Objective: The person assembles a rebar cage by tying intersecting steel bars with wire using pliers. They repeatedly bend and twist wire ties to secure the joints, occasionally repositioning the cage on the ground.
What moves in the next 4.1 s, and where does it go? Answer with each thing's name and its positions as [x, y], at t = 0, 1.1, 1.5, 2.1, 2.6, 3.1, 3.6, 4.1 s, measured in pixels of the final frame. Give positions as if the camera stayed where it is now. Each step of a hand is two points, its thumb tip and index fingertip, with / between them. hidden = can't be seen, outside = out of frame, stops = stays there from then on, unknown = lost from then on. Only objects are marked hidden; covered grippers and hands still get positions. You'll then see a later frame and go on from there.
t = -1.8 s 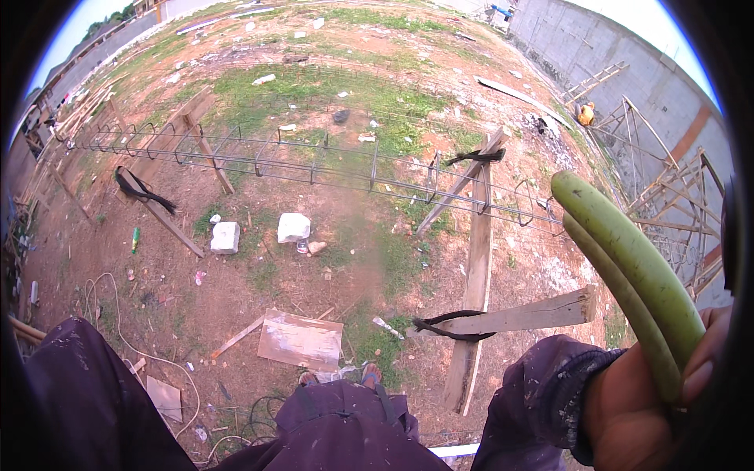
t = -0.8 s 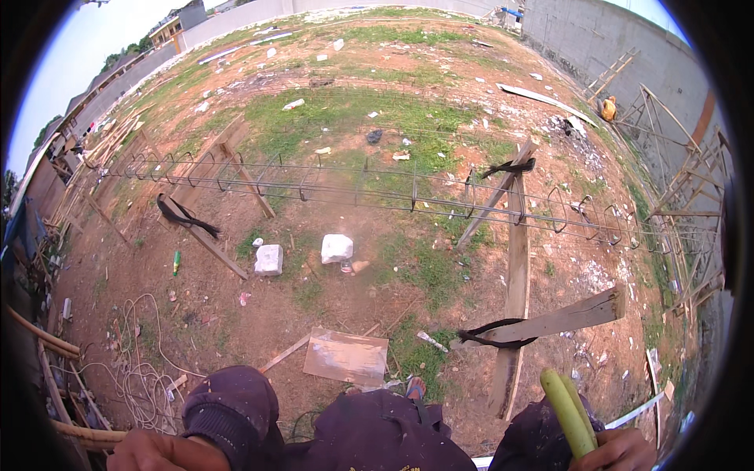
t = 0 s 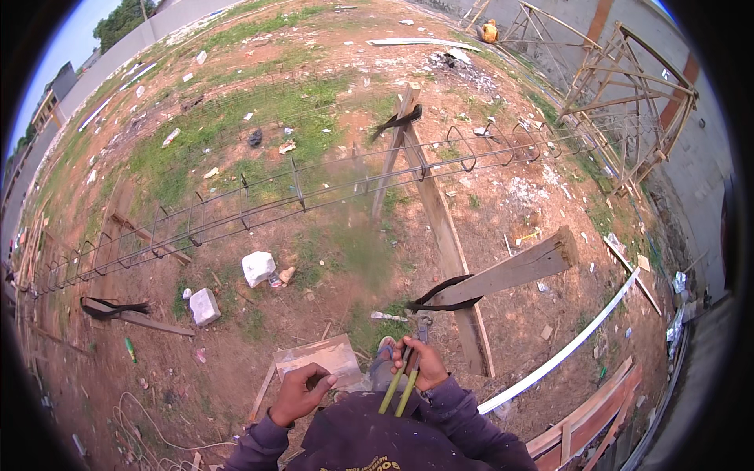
green-handled pliers: [409, 363] [452, 260] [461, 251] [450, 246] stops
thin piece of tie wire: [329, 379] [375, 240] [375, 233] [487, 289] [485, 283] [482, 276] [501, 259] [487, 82]
left hand: [333, 384]/[327, 383] [377, 236]/[375, 237] [368, 237]/[365, 238] [481, 287]/[487, 287] [461, 275]/[464, 274] [486, 272]/[484, 270] [509, 257]/[501, 260] [452, 50]/[459, 65]
right hand: [407, 339]/[396, 346] [457, 256]/[459, 255] [459, 242]/[467, 249] [416, 302]/[419, 305] [425, 346]/[425, 351] [398, 374]/[395, 379] [414, 366]/[411, 370] [434, 313]/[427, 315]

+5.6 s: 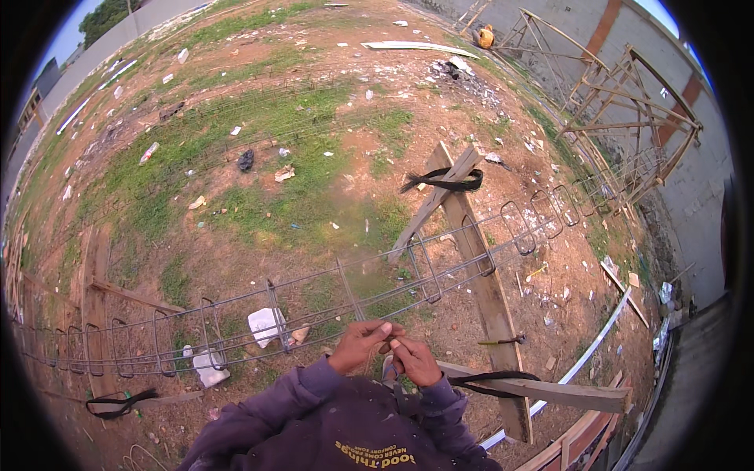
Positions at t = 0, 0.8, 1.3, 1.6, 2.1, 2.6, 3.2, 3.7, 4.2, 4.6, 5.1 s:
thin piece of tie wire: [390, 336] [271, 243] [285, 242] [389, 274] [384, 302] [395, 313] [388, 316] [336, 322] [376, 328] [374, 328] [348, 333]
left hand: [381, 322]/[393, 322] [260, 247]/[270, 235] [274, 248]/[285, 236] [384, 281]/[396, 278] [388, 298]/[382, 295] [393, 305]/[388, 305] [387, 312]/[379, 295] [340, 319]/[332, 314] [379, 333]/[368, 333] [373, 336]/[366, 335] [348, 330]/[340, 312]
right hand: [392, 346]/[381, 353] [450, 365]/[445, 388] [451, 384]/[438, 381] [449, 371]/[442, 370] [413, 336]/[411, 344] [406, 326]/[405, 326] [396, 311]/[400, 314] [405, 310]/[406, 315] [427, 313]/[425, 316] [389, 338]/[386, 338] [391, 377]/[385, 375]

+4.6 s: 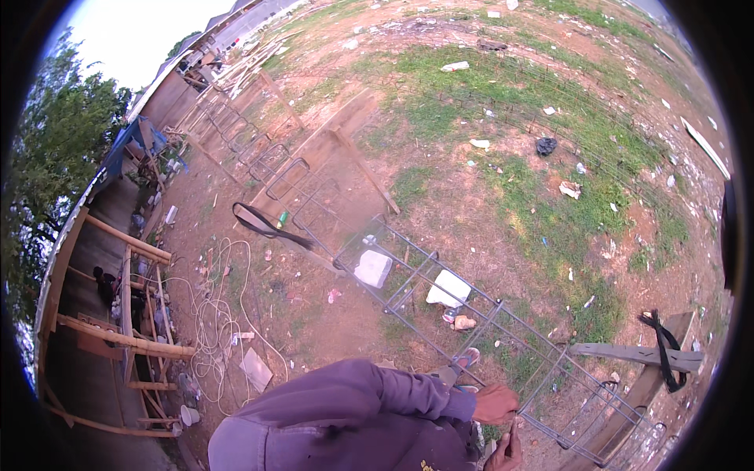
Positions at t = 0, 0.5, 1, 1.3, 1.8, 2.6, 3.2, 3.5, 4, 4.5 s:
thin piece of tie wire: [516, 412] [501, 398] [494, 399] [499, 402] [506, 406] [520, 410] [516, 411] [510, 407] [505, 408] [510, 419]
left hand: [508, 417]/[506, 409] [504, 397]/[517, 377] [508, 382]/[513, 369] [514, 391]/[511, 386] [519, 400]/[516, 398] [523, 406]/[506, 402] [521, 404]/[504, 402] [519, 402]/[504, 402] [516, 411]/[506, 402] [514, 404]/[502, 399]
right hand: [513, 433]/[512, 427] [472, 446]/[472, 439] [480, 427]/[484, 419] [485, 421]/[490, 414] [498, 417]/[501, 410] [528, 423]/[529, 419] [514, 420]/[522, 418] [498, 422]/[507, 419] [488, 416]/[497, 414] [505, 459]/[501, 461]

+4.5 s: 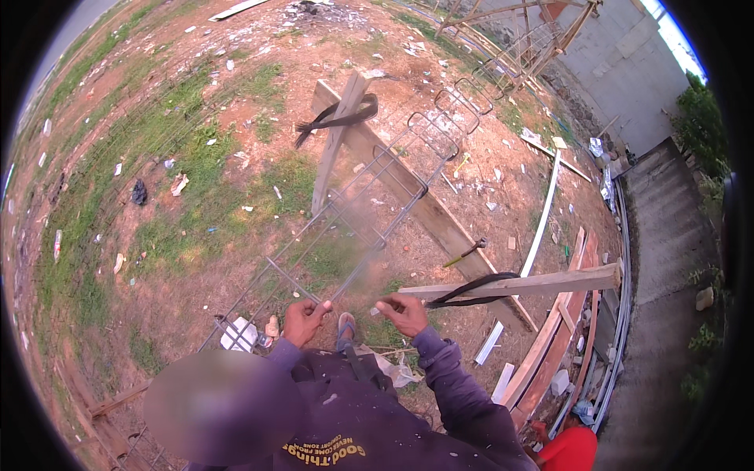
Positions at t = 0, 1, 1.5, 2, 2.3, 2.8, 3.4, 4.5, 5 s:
green-handled pliers: [465, 253] [399, 322] [378, 330] [380, 327] [378, 326] [381, 323] [386, 324] [387, 302] [385, 309]
left hand: [328, 304]/[323, 315] [334, 303]/[333, 320] [336, 299]/[333, 316] [337, 300]/[334, 313] [338, 301]/[337, 312] [339, 299]/[338, 311] [340, 300]/[339, 310] [339, 299]/[336, 313] [338, 300]/[336, 315]
right hand: [390, 307]/[395, 308] [413, 331]/[385, 310] [401, 342]/[366, 317] [383, 338]/[374, 315] [383, 350]/[388, 336] [400, 335]/[392, 309] [394, 338]/[403, 339] [413, 310]/[417, 302] [413, 322]/[413, 302]

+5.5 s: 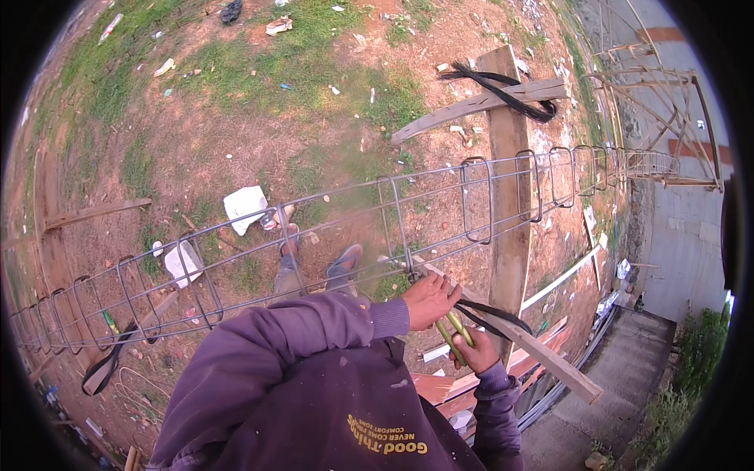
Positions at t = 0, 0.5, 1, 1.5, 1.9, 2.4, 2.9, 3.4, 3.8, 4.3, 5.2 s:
green-handled pliers: [447, 323] [455, 312] [437, 304] [436, 314] [436, 312] [429, 300] [433, 327] [468, 295] [539, 277] [562, 234] [502, 259]
thin piece of tie wire: [415, 276] [414, 276] [408, 274] [406, 271] [409, 272] [402, 270] [438, 306] [495, 299] [356, 256] [340, 283] [425, 301]
left hand: [431, 315]/[450, 291] [431, 311]/[436, 303] [443, 318]/[446, 312] [429, 314]/[443, 307] [429, 314]/[447, 305] [427, 324]/[437, 301] [424, 317]/[435, 304] [485, 285]/[481, 308] [328, 246]/[357, 261] [326, 282]/[343, 289] [430, 307]/[422, 305]
right hand: [459, 333]/[453, 345] [467, 336]/[485, 316] [448, 332]/[458, 322] [433, 341]/[440, 328] [431, 343]/[431, 336] [419, 321]/[427, 306] [416, 338]/[412, 328] [443, 303]/[442, 280] [497, 288]/[502, 272] [538, 239]/[544, 230] [482, 260]/[483, 264]

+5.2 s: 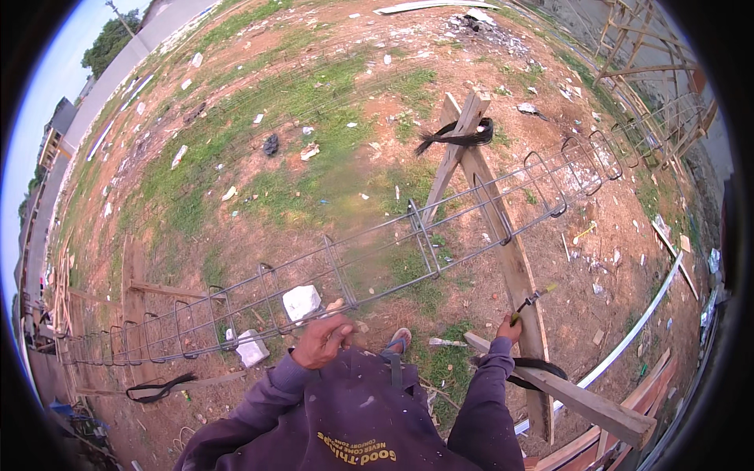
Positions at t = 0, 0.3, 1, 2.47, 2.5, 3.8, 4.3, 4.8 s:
thin piece of tie wire: [350, 325] [367, 342] [321, 301] [332, 251] [331, 252] [333, 241] [332, 236] [329, 235]
left hand: [350, 328]/[353, 331] [367, 351]/[368, 345] [293, 297]/[306, 289] [324, 240]/[324, 247] [324, 240]/[324, 248] [331, 235]/[334, 238] [335, 229]/[335, 231] [329, 225]/[327, 236]
right hand: [508, 313]/[515, 317] [486, 313]/[485, 316] [339, 307]/[335, 309] [338, 278]/[346, 278] [337, 276]/[344, 277] [328, 262]/[335, 261] [330, 252]/[336, 249] [329, 260]/[331, 256]

